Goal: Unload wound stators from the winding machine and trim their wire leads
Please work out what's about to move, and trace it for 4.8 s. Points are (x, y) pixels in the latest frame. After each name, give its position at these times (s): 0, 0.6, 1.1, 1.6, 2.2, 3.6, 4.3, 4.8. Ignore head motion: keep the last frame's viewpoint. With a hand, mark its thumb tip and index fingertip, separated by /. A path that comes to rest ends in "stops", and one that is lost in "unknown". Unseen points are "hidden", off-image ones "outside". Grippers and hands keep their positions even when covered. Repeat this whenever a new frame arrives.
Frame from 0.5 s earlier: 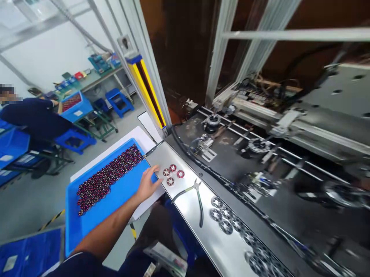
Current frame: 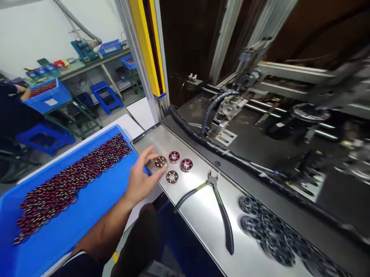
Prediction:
copper-wound stator: (160, 162) outside hidden hidden hidden hidden hidden hidden
left hand: (164, 167)/(154, 146) outside unknown

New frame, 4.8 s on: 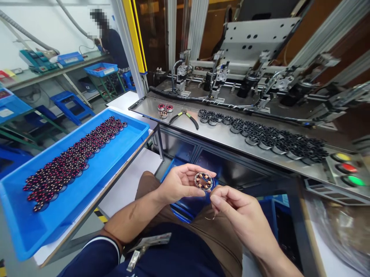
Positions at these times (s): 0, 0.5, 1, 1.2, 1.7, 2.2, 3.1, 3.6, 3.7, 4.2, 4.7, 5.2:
copper-wound stator: (203, 182) (206, 186) (203, 189) (204, 191) (204, 192) (200, 186) (199, 190) (200, 191) (199, 192) (203, 198) (206, 196) (204, 193)
left hand: (206, 197)/(206, 172) (212, 197)/(213, 176) (211, 198)/(211, 178) (210, 198)/(212, 181) (209, 198)/(213, 183) (210, 198)/(208, 178) (204, 202)/(208, 182) (204, 201)/(209, 181) (205, 204)/(209, 184) (210, 216)/(215, 198) (216, 212)/(212, 184) (215, 209)/(206, 184)
right hand: (208, 192)/(213, 208) (211, 195)/(214, 196) (213, 192)/(215, 195) (215, 188)/(214, 196) (213, 189)/(215, 189) (217, 188)/(216, 184) (216, 197)/(215, 194) (211, 205)/(208, 207) (211, 204)/(212, 201) (208, 205)/(203, 209) (218, 203)/(212, 200) (216, 198)/(211, 201)

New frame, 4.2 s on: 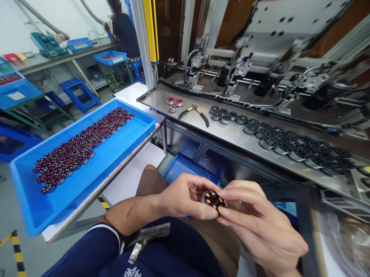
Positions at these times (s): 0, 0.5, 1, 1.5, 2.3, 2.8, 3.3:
copper-wound stator: (213, 200) (217, 198) (215, 195) (218, 193) (218, 200) (217, 198) (214, 198)
left hand: (221, 220)/(226, 201) (228, 217)/(227, 187) (226, 213)/(219, 187) (209, 192)/(217, 186) (217, 205)/(215, 194) (221, 221)/(217, 186) (218, 213)/(222, 190)
right hand: (219, 209)/(215, 212) (229, 207)/(225, 204) (227, 202)/(223, 205) (232, 197)/(228, 203) (234, 200)/(228, 204) (226, 192)/(219, 206) (221, 189)/(215, 200)

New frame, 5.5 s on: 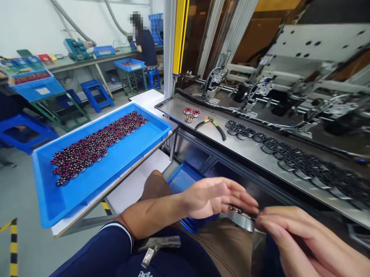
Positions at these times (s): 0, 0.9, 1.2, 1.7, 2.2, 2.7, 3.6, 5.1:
copper-wound stator: (242, 218) (242, 207) (243, 208) (242, 199) (248, 217) (238, 211) (231, 219) (172, 171)
wire cutters with green and black handles: (210, 123) (210, 123) (210, 123) (210, 123) (210, 123) (210, 123) (210, 123) (221, 124)
left hand: (228, 185)/(244, 198) (248, 235)/(246, 199) (255, 235)/(246, 198) (245, 212)/(246, 190) (245, 229)/(239, 191) (245, 232)/(244, 202) (234, 228)/(248, 219) (177, 181)/(177, 164)
right hand: (262, 218)/(255, 222) (272, 210)/(266, 223) (275, 211)/(268, 225) (260, 215)/(242, 225) (241, 219)/(252, 209) (250, 223)/(250, 226) (262, 211)/(255, 221) (215, 130)/(215, 132)

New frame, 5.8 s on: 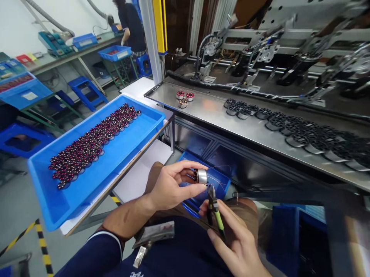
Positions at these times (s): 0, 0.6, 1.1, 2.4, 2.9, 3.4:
copper-wound stator: (200, 176) (199, 178) (200, 181) (203, 183) (203, 186) (202, 186)
wire cutters with green and black handles: (213, 206) (212, 206) (212, 205) (226, 216) (223, 214) (222, 212)
left hand: (208, 189)/(205, 169) (203, 185)/(203, 171) (204, 186)/(204, 176) (204, 191)/(212, 181) (202, 192)/(212, 178) (200, 191)/(210, 176)
right hand: (210, 224)/(211, 196) (213, 218)/(209, 192) (215, 218)/(213, 194) (229, 240)/(220, 206) unknown

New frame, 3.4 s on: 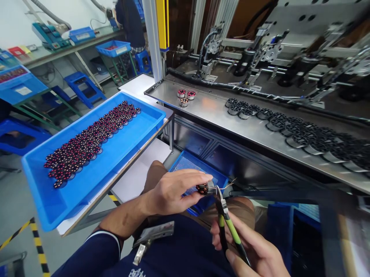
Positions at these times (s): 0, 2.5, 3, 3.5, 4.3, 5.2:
copper-wound stator: (205, 187) (98, 145) hidden hidden hidden hidden
copper-wound stator: (184, 102) (184, 102) (181, 103) (179, 101) (223, 188) (222, 189)
wire cutters with green and black handles: (223, 212) (201, 103) stops
left hand: (203, 191)/(214, 177) (108, 142)/(107, 139) (187, 95)/(184, 91) (188, 97)/(183, 85) (236, 213)/(230, 160) (230, 215)/(227, 165)
right hand: (230, 241)/(215, 207) (177, 177)/(174, 164) unknown

